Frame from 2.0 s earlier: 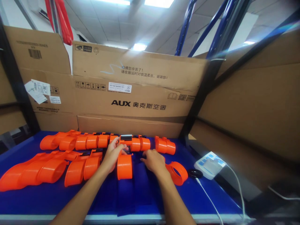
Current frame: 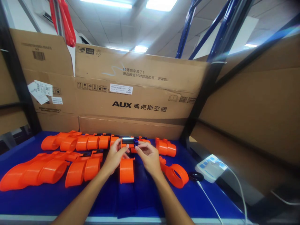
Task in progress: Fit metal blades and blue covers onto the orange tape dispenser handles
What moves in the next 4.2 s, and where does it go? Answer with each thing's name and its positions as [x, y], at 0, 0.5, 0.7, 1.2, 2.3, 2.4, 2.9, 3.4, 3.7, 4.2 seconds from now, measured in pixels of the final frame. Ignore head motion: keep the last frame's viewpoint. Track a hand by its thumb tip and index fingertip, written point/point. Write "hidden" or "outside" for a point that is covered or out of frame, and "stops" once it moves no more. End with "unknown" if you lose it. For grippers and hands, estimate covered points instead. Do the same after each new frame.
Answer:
orange tape dispenser handle: [127, 165] [127, 165] [127, 165] [126, 165] [122, 161] [122, 161] [128, 169] [130, 172] [129, 168] [136, 157]
blue plastic cover: [136, 142] [135, 144] [135, 144] [132, 144] [120, 138] [119, 137] [124, 143] [128, 144] [125, 143] [125, 143]
blue plastic cover: hidden hidden hidden hidden hidden hidden [139, 157] [139, 148] [135, 143] [137, 140]
right hand: [136, 147]/[138, 147] [136, 148]/[135, 146] [136, 149]/[133, 147] [141, 144]/[138, 138] [141, 153]/[140, 153] [141, 159]/[140, 157] [145, 154]/[144, 156] [146, 143]/[142, 138] [140, 145]/[136, 139] [141, 146]/[139, 139]

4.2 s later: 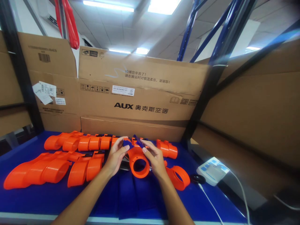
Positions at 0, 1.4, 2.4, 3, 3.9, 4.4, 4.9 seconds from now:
orange tape dispenser handle: [137, 159] [125, 145] [124, 146] [136, 160] [156, 136] [158, 140] [156, 145]
blue plastic cover: [139, 141] [134, 151] [133, 152] [134, 146] [152, 128] hidden hidden
left hand: [128, 145]/[127, 138] [129, 146]/[125, 133] [128, 146]/[123, 139] [127, 144]/[127, 140] [122, 140]/[121, 137] stops
right hand: [143, 148]/[141, 140] [133, 158]/[136, 141] [133, 158]/[137, 141] [145, 146]/[136, 151] [158, 139]/[168, 134] [159, 140]/[165, 136] [155, 144]/[160, 139]

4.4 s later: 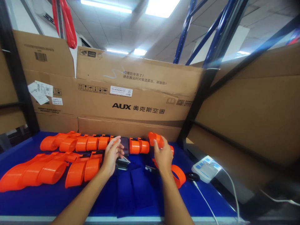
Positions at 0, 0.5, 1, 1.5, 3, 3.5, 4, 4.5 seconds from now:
orange tape dispenser handle: [155, 139] [153, 145] [153, 147] stops
orange tape dispenser handle: [177, 176] [177, 176] [169, 173] [156, 154] hidden [118, 153] [121, 155] [123, 157]
metal blade: hidden hidden hidden hidden hidden [135, 144] [137, 139] [138, 138]
left hand: [120, 141]/[120, 137] [121, 141]/[121, 138] [125, 143]/[125, 139] [129, 146]/[131, 145] unknown
right hand: [156, 140]/[161, 136] [152, 144]/[157, 139] [164, 162]/[168, 154] [157, 149]/[159, 148] [134, 163]/[131, 162] [138, 144]/[139, 146] [141, 140]/[141, 140] [142, 140]/[141, 140]

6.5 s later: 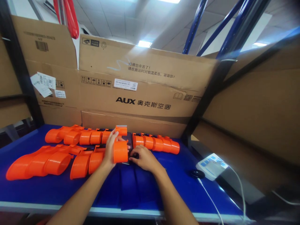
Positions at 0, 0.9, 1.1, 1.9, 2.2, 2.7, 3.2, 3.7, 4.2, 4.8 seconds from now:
orange tape dispenser handle: [120, 146] [121, 147] [121, 147] [129, 157] [130, 159] [127, 158] [125, 156] [124, 154] [124, 154] [128, 159]
metal blade: [121, 126] [121, 127] [121, 127] [130, 134] hidden hidden hidden hidden hidden hidden
black blade guard: hidden hidden hidden [138, 135] [136, 137] [132, 136] [129, 134] [127, 133] [127, 132] [129, 136]
blue plastic cover: hidden hidden hidden hidden hidden hidden hidden hidden [137, 147] [139, 136]
left hand: [119, 132]/[119, 130] [119, 133]/[118, 130] [119, 133]/[118, 130] [131, 139]/[129, 135] [134, 142]/[131, 136] [131, 141]/[129, 138] unknown
right hand: [131, 158]/[131, 157] [129, 162]/[130, 159] [130, 162]/[130, 159] [143, 139]/[143, 134] [140, 141]/[139, 136] [143, 140]/[141, 133] [134, 152]/[139, 156] [136, 155]/[139, 154] [139, 146]/[139, 145] [141, 140]/[145, 138]

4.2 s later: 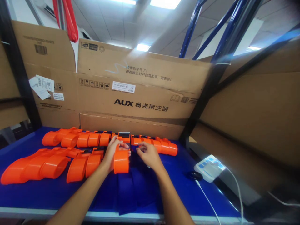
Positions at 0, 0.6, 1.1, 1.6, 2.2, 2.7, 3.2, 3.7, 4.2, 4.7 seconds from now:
orange tape dispenser handle: [121, 156] [125, 161] [125, 160] [127, 161] [126, 161] [126, 162] [126, 162] [125, 162] [130, 170] [126, 169]
blue plastic cover: [135, 149] [137, 138] [137, 139] [136, 141] [134, 141] [134, 143] [133, 143] [132, 143] [138, 148] [133, 145]
left hand: [124, 141]/[120, 139] [128, 141]/[125, 138] [128, 141]/[124, 137] [129, 142]/[126, 138] [129, 142]/[126, 138] [130, 142]/[127, 138] [129, 142]/[127, 137] [129, 142]/[127, 138] [137, 153]/[134, 137] [135, 146]/[136, 140]
right hand: [137, 148]/[137, 147] [138, 142]/[142, 140] [138, 142]/[138, 138] [136, 143]/[137, 142] [134, 144]/[136, 144] [135, 146]/[135, 146] [134, 147]/[132, 143] [135, 146]/[134, 144] [140, 143]/[138, 139] [138, 142]/[136, 142]

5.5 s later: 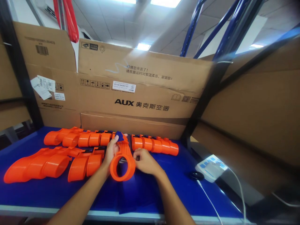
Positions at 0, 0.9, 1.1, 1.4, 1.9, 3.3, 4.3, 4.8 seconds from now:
orange tape dispenser handle: [123, 160] [127, 160] [127, 159] [126, 157] [133, 153] [126, 141] [125, 142] [135, 151]
blue plastic cover: [120, 136] [126, 139] [127, 138] [126, 136] [125, 136] hidden hidden hidden
blue plastic cover: hidden [138, 148] [137, 147] [133, 145] [138, 142] [136, 146] [134, 148] [135, 138]
left hand: [118, 135]/[125, 134] [127, 138]/[128, 137] [126, 138]/[127, 137] [124, 137]/[125, 137] [125, 138]/[122, 131] [130, 143]/[124, 131] [129, 143]/[122, 132] [128, 141]/[127, 133]

